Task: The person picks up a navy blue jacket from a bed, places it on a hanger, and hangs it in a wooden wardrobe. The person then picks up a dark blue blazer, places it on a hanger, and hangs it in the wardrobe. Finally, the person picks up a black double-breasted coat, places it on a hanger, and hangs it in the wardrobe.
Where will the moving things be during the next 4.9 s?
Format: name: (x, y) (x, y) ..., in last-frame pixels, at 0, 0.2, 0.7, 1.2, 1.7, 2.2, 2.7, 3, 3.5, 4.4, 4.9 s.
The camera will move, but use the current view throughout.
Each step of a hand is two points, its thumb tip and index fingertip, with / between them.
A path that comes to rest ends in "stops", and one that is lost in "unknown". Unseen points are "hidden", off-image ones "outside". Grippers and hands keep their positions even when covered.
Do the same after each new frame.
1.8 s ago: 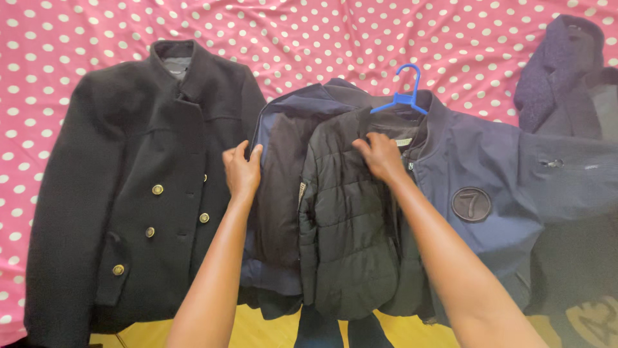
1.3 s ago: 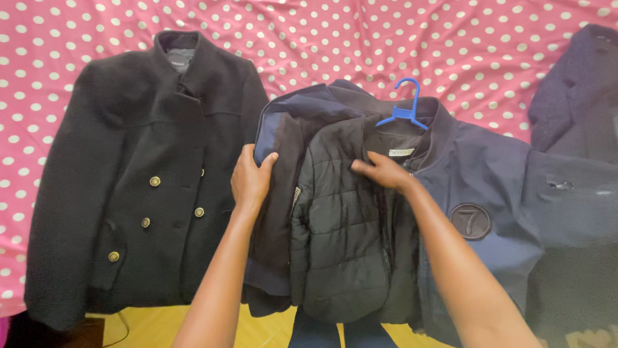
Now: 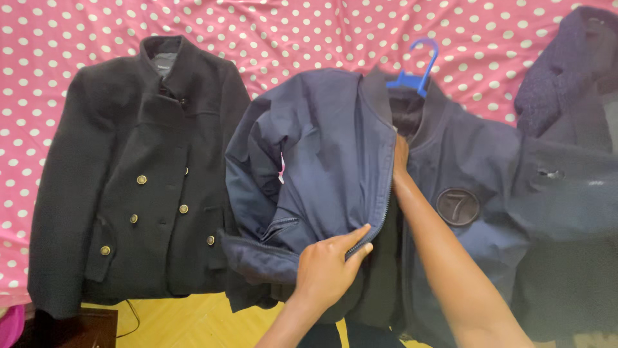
navy blue bomber jacket: (372, 189) (367, 176) (365, 195) (352, 210) (337, 235) (334, 233) (320, 237) (336, 194) (341, 159) hidden hidden
black quilted jacket: (379, 266) (372, 248) (375, 252) (358, 235) (378, 234) (369, 217) (353, 238) (353, 238) (353, 238) hidden hidden
blue plastic hanger: (410, 80) (431, 72) (375, 92) (375, 92) (375, 92) (375, 92) (375, 92) (375, 92) (392, 36) hidden hidden
left hand: (368, 248)/(364, 225) (340, 264)/(334, 216) (253, 251)/(201, 218) (247, 294)/(234, 281) outside outside/(288, 333) (295, 199)/(302, 172) (307, 113)/(306, 75) (313, 102)/(305, 58) outside unknown
right hand: (377, 136)/(377, 139) (376, 127)/(382, 127) (348, 244)/(360, 228) (325, 289)/(357, 292) (370, 290)/(357, 283) (359, 291)/(385, 280) (428, 158)/(423, 156) (413, 68)/(410, 72) (395, 3)/(382, 13) unknown

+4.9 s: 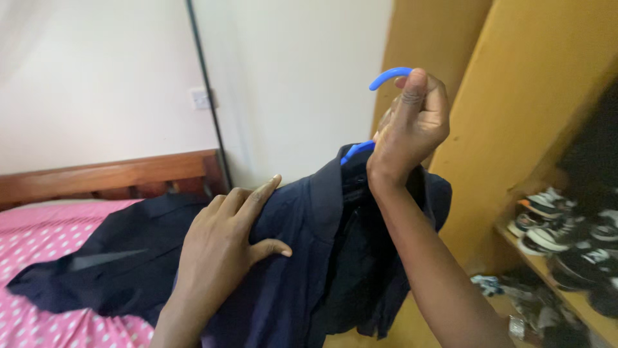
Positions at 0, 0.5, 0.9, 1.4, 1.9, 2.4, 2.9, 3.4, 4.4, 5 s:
navy blue bomber jacket: (299, 256) (482, 210) (489, 213) (494, 216) (489, 220) (481, 221) (472, 230) (521, 236) (531, 226) (516, 233)
black quilted jacket: (352, 271) (566, 226) (604, 213) (558, 195) (565, 217) (546, 233) (514, 272) (546, 247) (487, 224) (586, 234)
blue plastic hanger: (367, 143) (575, 76) (606, 88) (601, 110) outside outside outside outside (573, 153) outside
left hand: (290, 251)/(274, 174) (475, 133)/(460, 116) (510, 144)/(503, 119) (494, 167)/(483, 144) (501, 144)/(493, 120) (516, 137)/(513, 108) outside/(611, 200) (593, 232)/(576, 179) (391, 268)/(394, 247) (500, 175)/(530, 160)
right hand: (422, 73)/(399, 87) (603, 14)/outside outside (576, 183)/(581, 190) outside outside outside outside outside outside

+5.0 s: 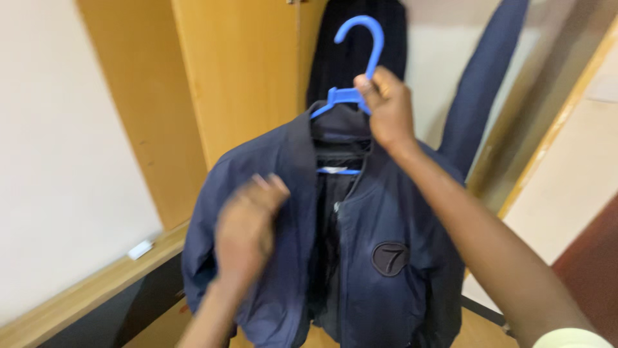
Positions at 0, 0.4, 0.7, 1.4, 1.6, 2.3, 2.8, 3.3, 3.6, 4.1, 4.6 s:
navy blue bomber jacket: (309, 242) (315, 227) (314, 200) (349, 131) (383, 101) (427, 53) (426, 74) (436, 62) (436, 62) (436, 62) (413, 87)
black quilted jacket: (326, 251) (356, 232) (365, 185) (339, 71) (389, 59) (464, 29) stops
blue plastic hanger: (348, 95) (372, 94) (382, 59) outside outside outside outside hidden hidden hidden hidden
left hand: (267, 212)/(278, 192) (311, 150)/(288, 135) (313, 115)/(291, 101) (366, 50)/(357, 29) outside outside outside (405, 208)/(416, 181) (393, 209)/(388, 190) (372, 186)/(374, 187) (348, 192)/(350, 202)
right hand: (357, 77)/(361, 90) (375, 76)/(375, 94) (407, 81)/(403, 82) (447, 42)/(464, 53) outside outside outside (419, 199)/(428, 193) (406, 212)/(408, 217) (416, 204)/(416, 201) (364, 214)/(374, 206)

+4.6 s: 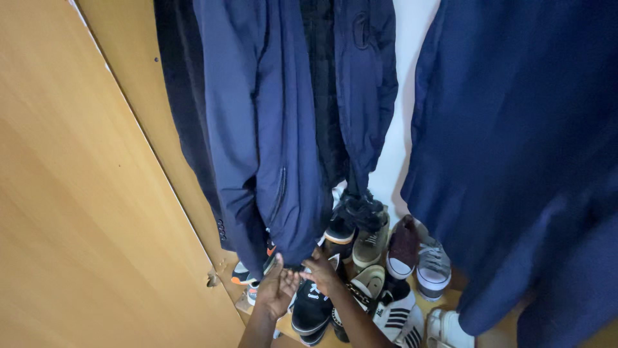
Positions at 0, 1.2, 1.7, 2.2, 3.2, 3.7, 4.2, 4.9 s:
navy blue bomber jacket: (295, 116) (293, 128) (256, 135) (236, 150) (221, 167) stops
black quilted jacket: (326, 106) (336, 149) (290, 150) (276, 150) (281, 154) (286, 157) (272, 158) (266, 164)
left hand: (279, 254)/(286, 262) (231, 275)/(244, 265) (220, 285)/(229, 281) (284, 319)/(252, 299) (285, 284)/(238, 239) (319, 324)/(315, 305) (304, 279)/(291, 256) (273, 251)/(257, 247)
right hand: (303, 260)/(308, 242) (461, 207)/(456, 191) (324, 280)/(324, 265) (263, 297)/(253, 287) (280, 239)/(293, 200) (307, 229)/(309, 226) (314, 246)/(310, 234) (294, 242)/(295, 240)

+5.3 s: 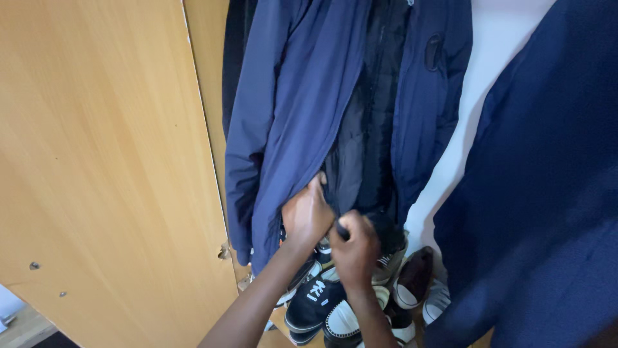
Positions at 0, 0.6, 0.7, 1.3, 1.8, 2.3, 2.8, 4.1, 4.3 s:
navy blue bomber jacket: (328, 106) (328, 106) (328, 106) (328, 106) (328, 106) (328, 106) (328, 106) (350, 111) (362, 113)
black quilted jacket: (362, 135) (370, 134) (376, 138) (377, 146) (387, 142) (386, 148) (390, 156) (385, 123) (397, 122)
left hand: (324, 198)/(322, 181) (335, 225)/(307, 218) (335, 230)/(324, 240) (330, 217)/(332, 216) (341, 230)/(334, 227) (347, 227)/(334, 199) (343, 211)/(338, 195) (316, 268)/(326, 239) (333, 269)/(346, 240)
right hand: (334, 224)/(342, 224) (357, 212)/(367, 229) (358, 211)/(368, 230) (330, 238)/(338, 240) (356, 234)/(359, 221) (358, 236)/(354, 225) (347, 236)/(353, 242) (315, 220)/(334, 197) (321, 225)/(328, 209)

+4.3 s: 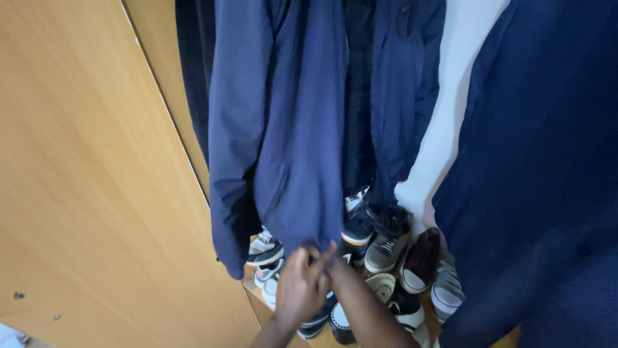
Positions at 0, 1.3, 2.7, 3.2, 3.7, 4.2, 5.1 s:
navy blue bomber jacket: (319, 121) (297, 118) stops
black quilted jacket: (358, 116) (379, 110) (371, 117) (361, 115) (360, 111) (366, 110) (360, 120)
left hand: (323, 278)/(331, 245) (362, 168)/(361, 163) (343, 190)/(339, 187) (367, 191)/(349, 187) (343, 181)/(336, 177) (347, 186)/(339, 178) (373, 211)/(367, 208)
right hand: (304, 232)/(308, 214) (401, 194)/(420, 182) (445, 229)/(408, 227) (401, 203)/(417, 206) (354, 249)/(368, 189) (371, 206)/(363, 189) (367, 194)/(356, 174)

